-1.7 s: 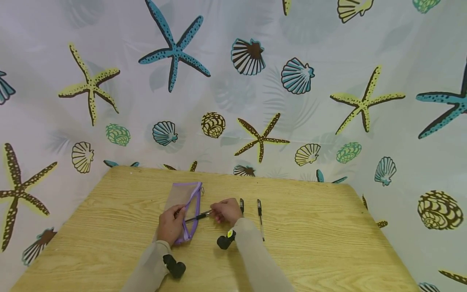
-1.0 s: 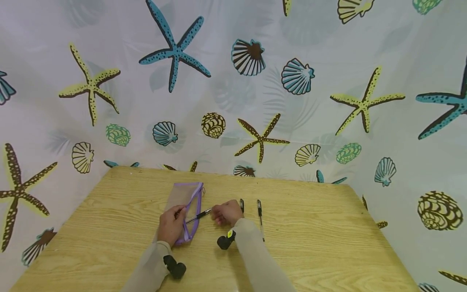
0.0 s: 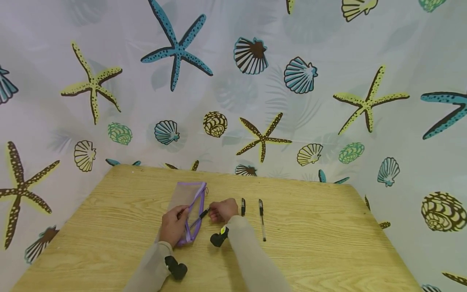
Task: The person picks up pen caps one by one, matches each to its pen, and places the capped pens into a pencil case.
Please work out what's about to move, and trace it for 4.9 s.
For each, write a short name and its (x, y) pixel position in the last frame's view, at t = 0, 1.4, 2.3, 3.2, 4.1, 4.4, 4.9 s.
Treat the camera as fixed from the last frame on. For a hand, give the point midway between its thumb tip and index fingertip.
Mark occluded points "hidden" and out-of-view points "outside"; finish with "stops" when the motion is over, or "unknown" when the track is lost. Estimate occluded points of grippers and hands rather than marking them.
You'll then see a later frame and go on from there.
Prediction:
right hand: (212, 203) (204, 195) (211, 194) (229, 193) (240, 194) (243, 196) (245, 204)

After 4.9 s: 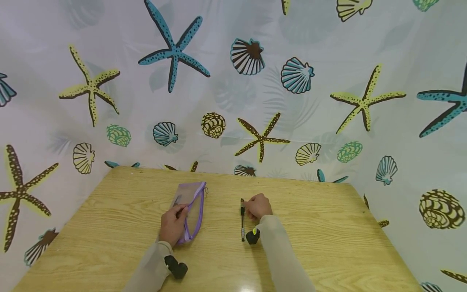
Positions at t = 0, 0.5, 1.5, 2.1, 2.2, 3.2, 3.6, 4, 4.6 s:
clear pen with black cap: (243, 220) (243, 219) (243, 216) (240, 212) (239, 209) (233, 208) (227, 207) (220, 208) (207, 213)
right hand: (244, 204) (243, 209) (242, 209) (239, 202) (238, 200) (232, 195) (227, 195) (221, 196) (209, 200)

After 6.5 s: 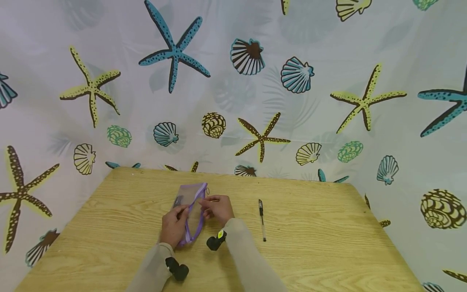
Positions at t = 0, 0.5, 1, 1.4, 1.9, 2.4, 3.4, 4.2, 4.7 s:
right hand: (204, 198) (207, 197) (215, 196) (225, 194) (236, 194) (252, 198) (261, 209) stops

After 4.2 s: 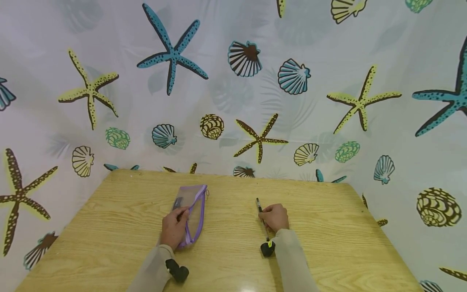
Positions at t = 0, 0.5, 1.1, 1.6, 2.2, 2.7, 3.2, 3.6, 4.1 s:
clear pen with black cap: (263, 220) (263, 217) (257, 214) (252, 212) (243, 212) (236, 212) (228, 211) (221, 212) (214, 211)
right hand: (260, 211) (262, 208) (256, 205) (252, 202) (242, 202) (236, 203) (228, 202) (222, 201) (215, 201)

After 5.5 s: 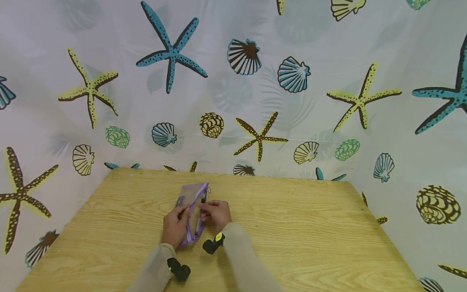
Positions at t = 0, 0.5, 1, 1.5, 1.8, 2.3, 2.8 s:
right hand: (204, 202) (203, 200) (204, 201) (207, 201) (210, 201) (216, 201) (222, 199)

